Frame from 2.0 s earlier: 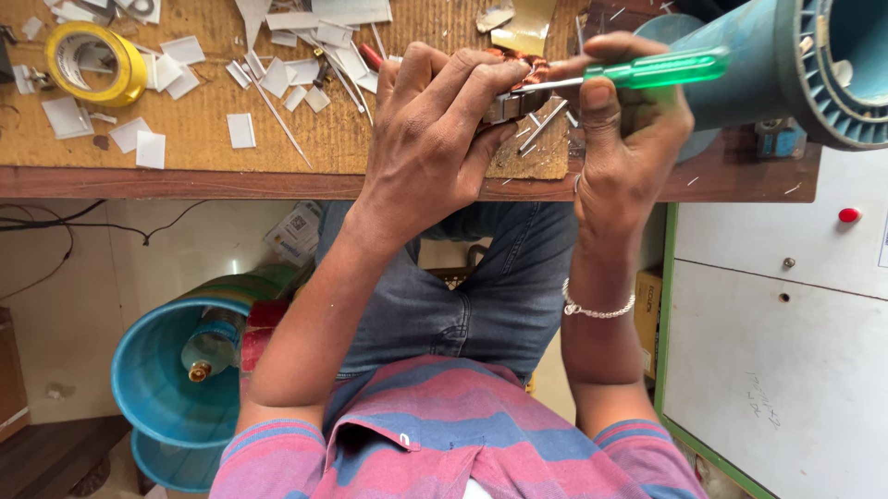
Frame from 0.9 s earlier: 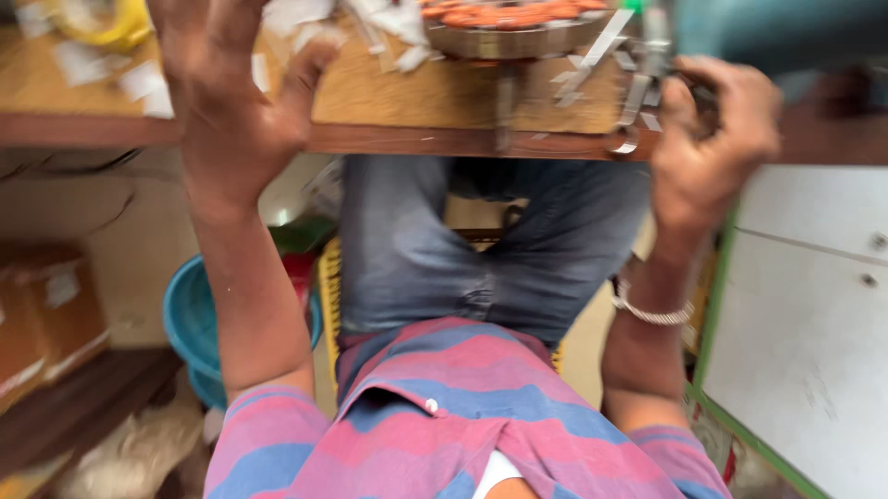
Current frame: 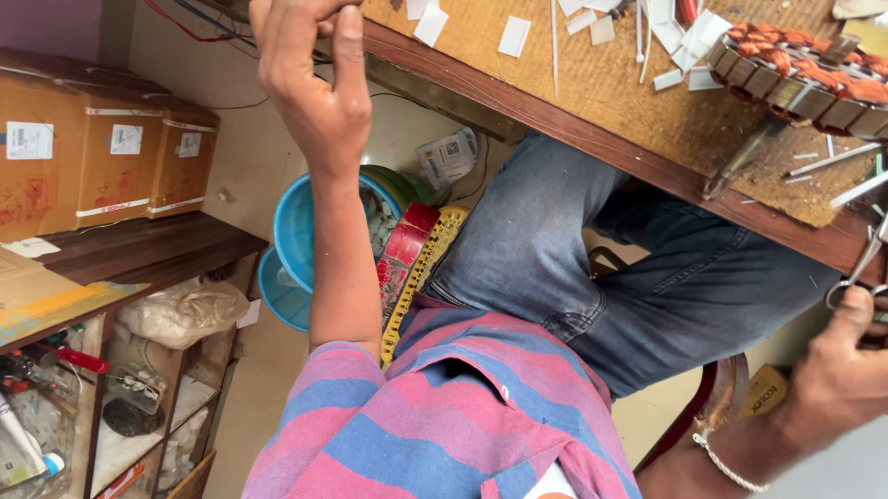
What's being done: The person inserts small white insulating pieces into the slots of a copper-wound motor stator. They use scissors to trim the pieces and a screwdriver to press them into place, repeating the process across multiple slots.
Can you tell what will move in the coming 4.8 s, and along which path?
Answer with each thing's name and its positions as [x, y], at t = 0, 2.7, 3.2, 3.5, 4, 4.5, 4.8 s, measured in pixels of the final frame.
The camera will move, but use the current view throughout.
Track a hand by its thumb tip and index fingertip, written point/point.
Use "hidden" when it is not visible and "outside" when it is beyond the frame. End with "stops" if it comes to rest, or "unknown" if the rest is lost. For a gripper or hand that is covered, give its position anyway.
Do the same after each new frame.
steel scissors: [874, 247] outside outside outside [877, 271] [658, 245] [646, 244]
small white insulating piece: hidden hidden hidden hidden [663, 66] [687, 193] [670, 197]
right hand: [859, 303]/[862, 304] outside outside outside [695, 309]/[732, 246] [606, 343]/[595, 275] [607, 340]/[591, 282]

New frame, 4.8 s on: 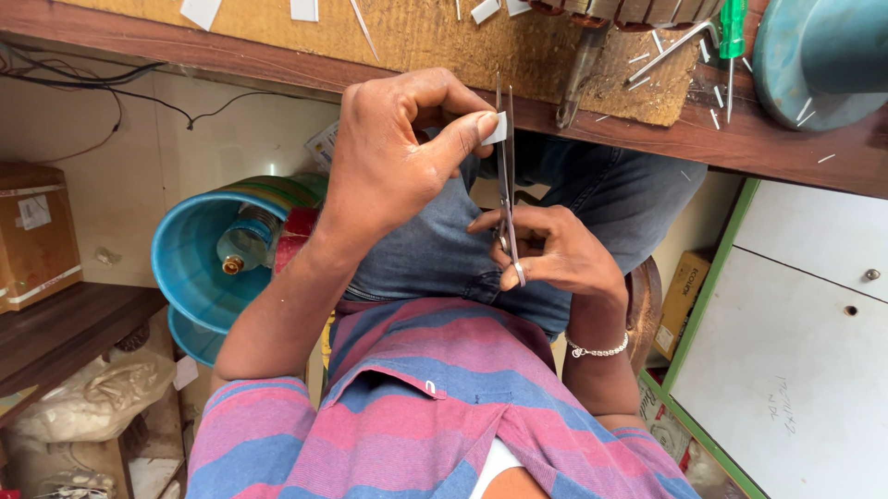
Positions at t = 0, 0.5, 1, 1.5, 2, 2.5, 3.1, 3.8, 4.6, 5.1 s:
steel scissors: [506, 180] [506, 183] [497, 182] [647, 200] [706, 48] outside stops
small white insulating piece: [495, 128] [496, 130] [487, 129] [486, 112] [504, 145] [553, 177] [597, 197] [566, 185] [537, 183] [523, 150]
left hand: [486, 115]/[488, 120] [491, 115]/[490, 127] [482, 110]/[482, 121] [463, 107]/[469, 103] [487, 141]/[493, 143] [539, 170]/[540, 182] [583, 199]/[583, 184] [559, 196]/[561, 180] [520, 183]/[523, 170] [502, 160]/[512, 138]
right hand: [499, 287]/[475, 233] [494, 288]/[470, 235] [484, 282]/[467, 239] [582, 277]/[593, 225] [718, 122]/[728, 80] [563, 176]/[582, 166] [591, 199]/[612, 183] [565, 183]/[582, 176] [537, 188]/[556, 167] [525, 153]/[531, 139]

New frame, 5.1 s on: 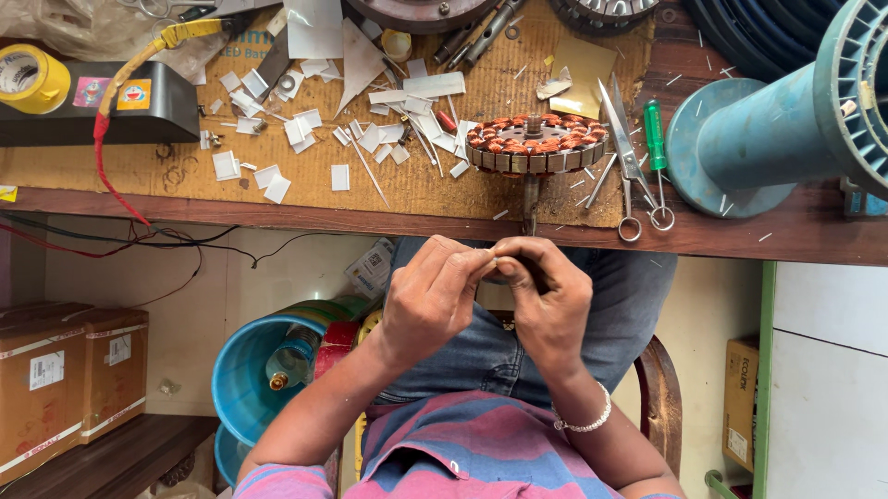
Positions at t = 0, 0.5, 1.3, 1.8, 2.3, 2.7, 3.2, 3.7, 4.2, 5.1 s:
copper-wound motor stator: [536, 144] [536, 144] [536, 144] [536, 144] [533, 152] [520, 156] [531, 139] [537, 160] [536, 166] [540, 168]
small white insulating piece: [495, 258] [467, 253] [495, 249] [508, 239] [644, 228] [549, 203] [537, 185] [536, 206] [577, 171] [560, 176]
left hand: [482, 266]/[483, 252] [454, 255]/[448, 243] [485, 264]/[488, 235] [504, 242]/[507, 233] [526, 173]/[537, 126] [524, 175]/[526, 137] [533, 161]/[542, 109] [537, 172]/[554, 132] [553, 186]/[569, 143] [548, 187]/[563, 137]
right hand: [499, 259]/[503, 250] [459, 251]/[476, 239] [507, 244]/[503, 246] [519, 237]/[515, 236] [643, 230]/[655, 220] [558, 193]/[571, 199] [541, 179]/[552, 179] [532, 199]/[554, 198] [581, 169]/[599, 173] [572, 178]/[579, 176]

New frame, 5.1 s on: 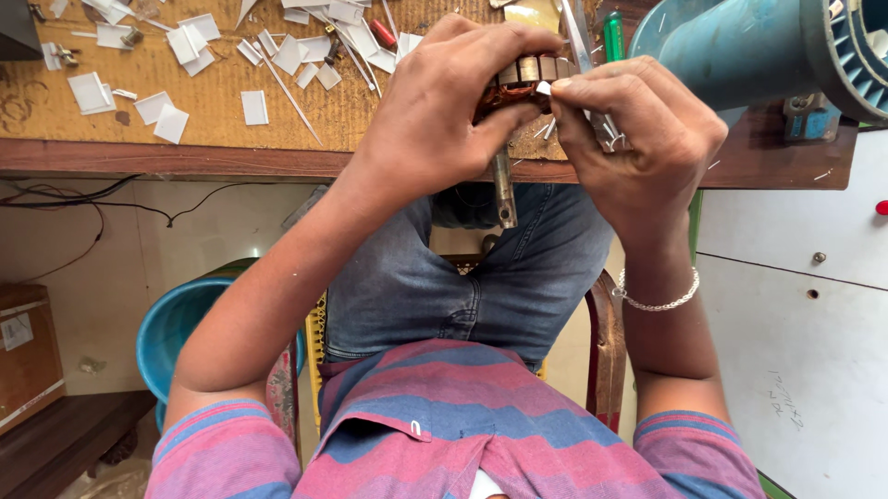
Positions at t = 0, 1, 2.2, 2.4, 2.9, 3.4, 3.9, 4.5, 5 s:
copper-wound motor stator: [516, 80] [539, 78] [538, 79] [543, 70] [518, 92] [508, 98] [508, 93] [506, 92] [502, 86]
small white insulating piece: [544, 87] [560, 87] [554, 95] [557, 86] [525, 116] [531, 152] [532, 147] [536, 135] [525, 130]
left hand: [527, 105]/[548, 32] [548, 103]/[556, 43] [544, 101]/[548, 52] [538, 103]/[554, 45] [508, 130]/[529, 59] [517, 174]/[517, 100] [535, 160]/[513, 93] [538, 148]/[511, 96] [531, 140]/[507, 91]
right hand: [558, 91]/[569, 85] [571, 91]/[584, 88] [569, 92]/[567, 83] [564, 88]/[570, 81] [513, 129]/[547, 49] [519, 156]/[546, 92] [524, 153]/[546, 92] [530, 141]/[545, 100] [522, 137]/[543, 89]

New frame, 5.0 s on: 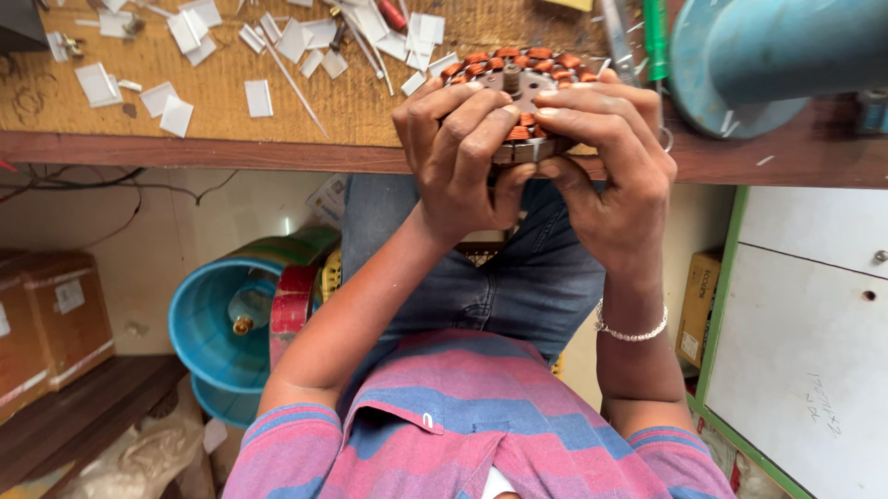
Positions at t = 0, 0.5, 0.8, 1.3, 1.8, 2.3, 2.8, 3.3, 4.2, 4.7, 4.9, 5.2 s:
copper-wound motor stator: [513, 100] [514, 109] [490, 106] [504, 114] [500, 114] [504, 113] [508, 111] [500, 113] [525, 118] [540, 121] [530, 114] [516, 110]
green-handled screwdriver: [656, 61] [654, 44] [643, 39] [728, 150] [654, 205] [659, 173] [671, 156] [640, 164] [653, 211] [630, 241] [623, 246] [721, 206]
left hand: [542, 164]/[517, 108] [534, 174]/[507, 117] [508, 168]/[505, 129] [556, 167]/[525, 128] [561, 159]/[519, 125] [546, 174]/[551, 131] [550, 170]/[558, 128] [547, 166]/[548, 126] [537, 175]/[559, 130] [556, 177]/[577, 128] [545, 164]/[570, 119] [488, 145]/[510, 91]
right hand: [531, 163]/[556, 110] [650, 56]/[686, 21] [643, 61]/[673, 13] [692, 145]/[729, 116] [629, 205]/[691, 163] [630, 180]/[676, 136] [638, 186]/[703, 125] [613, 178]/[666, 115] [628, 219]/[658, 178] [602, 237]/[630, 213] [597, 249]/[623, 211] [716, 230]/[728, 178]

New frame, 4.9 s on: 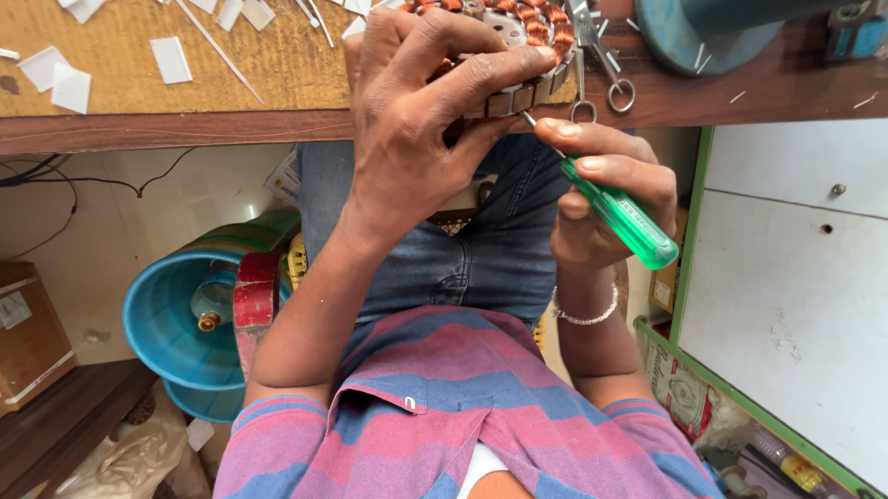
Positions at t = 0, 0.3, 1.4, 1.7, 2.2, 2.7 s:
copper-wound motor stator: [488, 49] [484, 37] [472, 31] [468, 34] [464, 29] [497, 25]
green-handled screwdriver: [602, 197] [705, 146] [640, 142] [619, 163] [576, 182] outside
left hand: [509, 111]/[535, 50] [443, 92]/[462, 16] [473, 93]/[496, 20] [488, 90]/[530, 24] [491, 72]/[540, 17] [465, 85]/[501, 21]
right hand: [573, 203]/[599, 159] [700, 173]/[709, 114] [617, 159]/[648, 111] [585, 172]/[614, 127] [554, 177]/[587, 140] outside

